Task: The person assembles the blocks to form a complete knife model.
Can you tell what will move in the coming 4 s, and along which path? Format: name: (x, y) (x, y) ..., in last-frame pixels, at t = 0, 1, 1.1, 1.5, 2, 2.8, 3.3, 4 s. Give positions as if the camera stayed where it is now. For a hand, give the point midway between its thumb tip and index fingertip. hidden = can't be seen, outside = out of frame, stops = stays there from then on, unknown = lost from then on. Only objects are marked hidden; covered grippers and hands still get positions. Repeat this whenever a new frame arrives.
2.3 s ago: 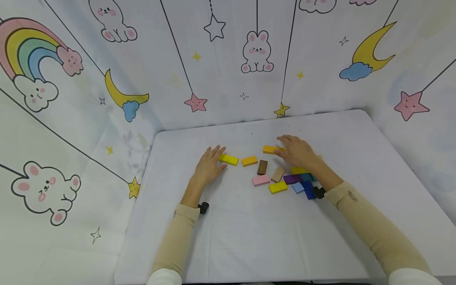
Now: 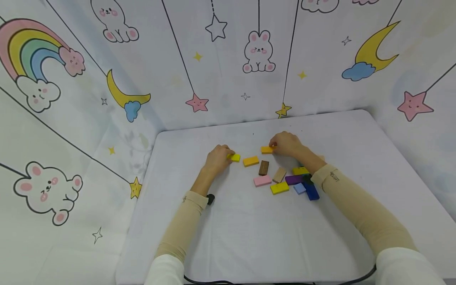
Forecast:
long yellow block: (233, 158) (236, 154) (236, 154) (237, 152) (238, 151) stops
long orange block: (269, 150) (263, 150) (263, 150) (260, 149) (257, 150) (253, 149) stops
left hand: (234, 158) (236, 154) (236, 154) (237, 153) (238, 152) stops
right hand: (273, 149) (267, 149) (267, 149) (264, 149) (261, 149) (257, 148) stops

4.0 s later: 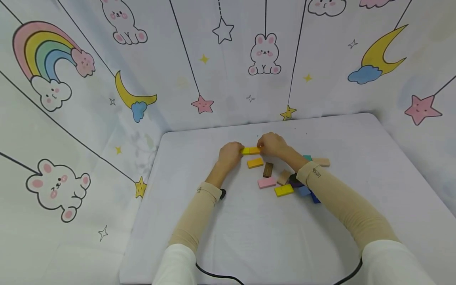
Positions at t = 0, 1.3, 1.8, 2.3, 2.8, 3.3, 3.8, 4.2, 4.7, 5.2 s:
teal block: (308, 158) (308, 158) (308, 158) (309, 161) (306, 160) (298, 154) (295, 151) (292, 150) (287, 149) (282, 148)
left hand: (244, 151) (253, 150) (253, 155) (252, 157) (251, 157) stops
right hand: (260, 150) (294, 145) (310, 150) (315, 159) (309, 159) (301, 153) (297, 150) (295, 149) (290, 148) (285, 147)

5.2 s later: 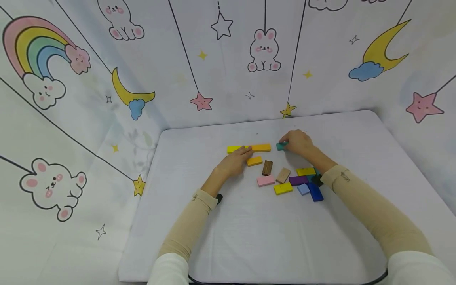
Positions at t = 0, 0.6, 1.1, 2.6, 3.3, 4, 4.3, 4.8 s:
teal block: (282, 146) (277, 146) stops
right hand: (284, 145) (280, 145) (278, 145) (278, 145) (274, 145) (288, 142) (298, 145) (312, 152)

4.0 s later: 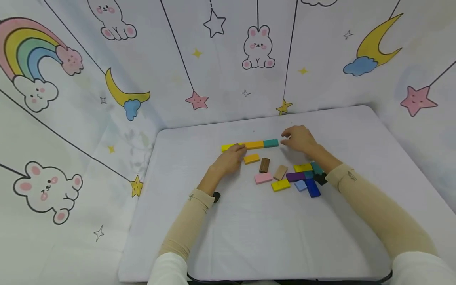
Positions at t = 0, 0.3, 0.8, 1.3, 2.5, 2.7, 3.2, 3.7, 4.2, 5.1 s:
light wooden block: hidden hidden hidden (315, 156) (310, 152) (306, 150) (296, 145) (288, 145) (285, 145) (284, 145)
right hand: (284, 139) (294, 141) (308, 148) (314, 155) (315, 152) (311, 150) (301, 145) (291, 144) (287, 145) (286, 143)

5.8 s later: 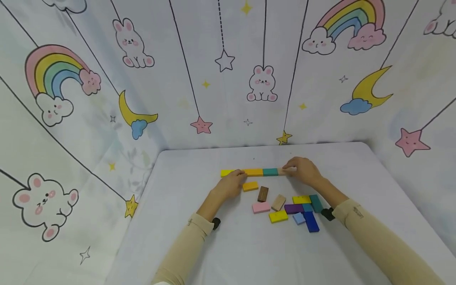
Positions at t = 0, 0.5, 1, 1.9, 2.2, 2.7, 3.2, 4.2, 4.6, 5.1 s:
short yellow block: (301, 199) (301, 199) (301, 199) (299, 196) (299, 189) (300, 187) (302, 183) (300, 173) (299, 170) (298, 170)
right hand: (287, 170) (292, 182) (298, 200) (300, 195) (302, 192) (304, 190) (307, 185) (305, 174) (304, 171) (302, 170)

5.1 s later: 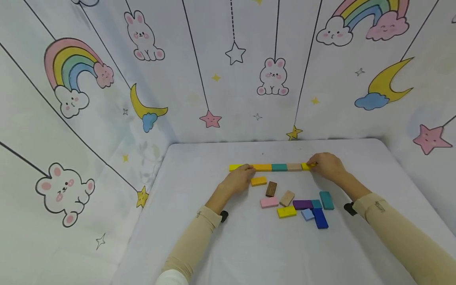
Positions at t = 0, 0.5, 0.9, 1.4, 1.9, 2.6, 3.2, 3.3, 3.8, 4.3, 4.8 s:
light wooden block: (287, 198) (287, 198) (287, 198) (287, 198) (287, 198) (287, 198) (286, 193) (286, 192) (284, 183) (280, 178) (277, 177)
right hand: (312, 167) (312, 168) (312, 168) (307, 172) (292, 192) (288, 198) (290, 193) (290, 191) (290, 183) (286, 179) (282, 178)

